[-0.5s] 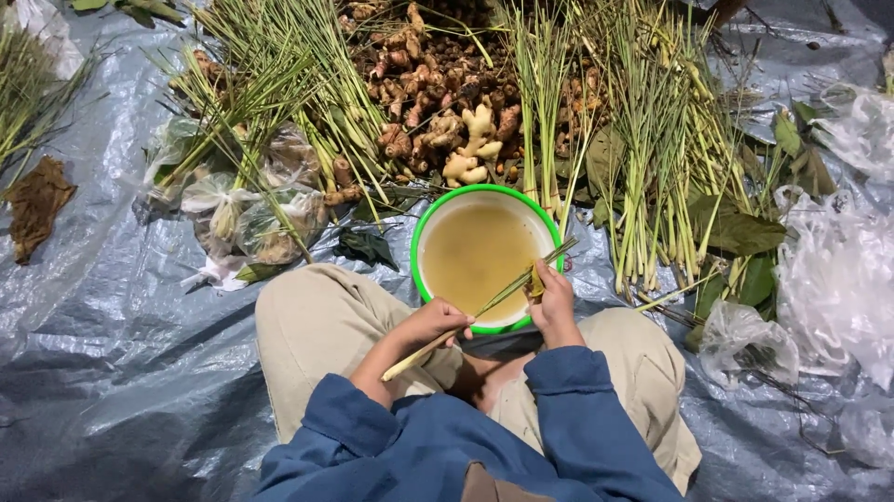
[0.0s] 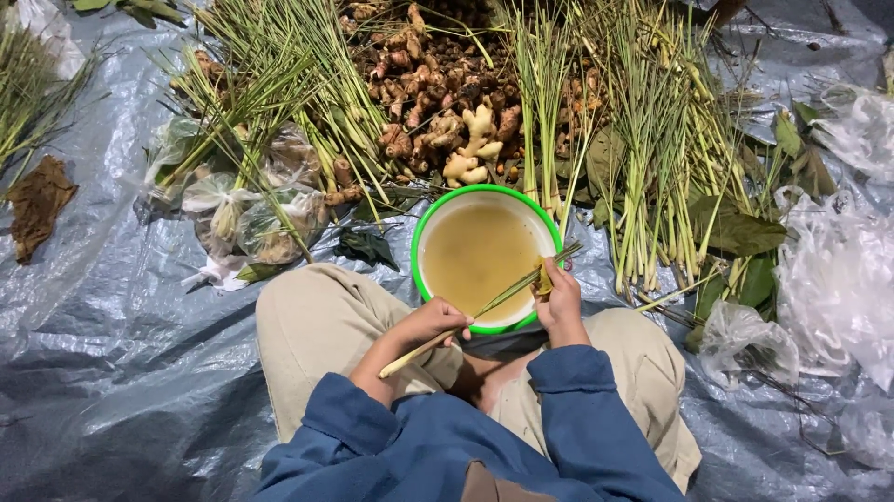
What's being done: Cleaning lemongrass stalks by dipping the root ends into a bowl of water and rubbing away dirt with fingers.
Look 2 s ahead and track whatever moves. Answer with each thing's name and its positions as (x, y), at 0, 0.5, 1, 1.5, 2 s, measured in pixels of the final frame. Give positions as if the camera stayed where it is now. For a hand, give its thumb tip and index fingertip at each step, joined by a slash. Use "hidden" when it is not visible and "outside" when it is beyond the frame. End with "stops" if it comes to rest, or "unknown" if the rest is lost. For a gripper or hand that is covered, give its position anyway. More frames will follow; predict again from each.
small yellow-brown wiping scrap: (541, 279) (547, 279) (551, 277) (557, 277) (563, 276)
right hand: (553, 257)/(547, 265) (559, 257)/(552, 262) (565, 258)/(557, 262) (570, 257)/(562, 261) (576, 255)/(567, 261)

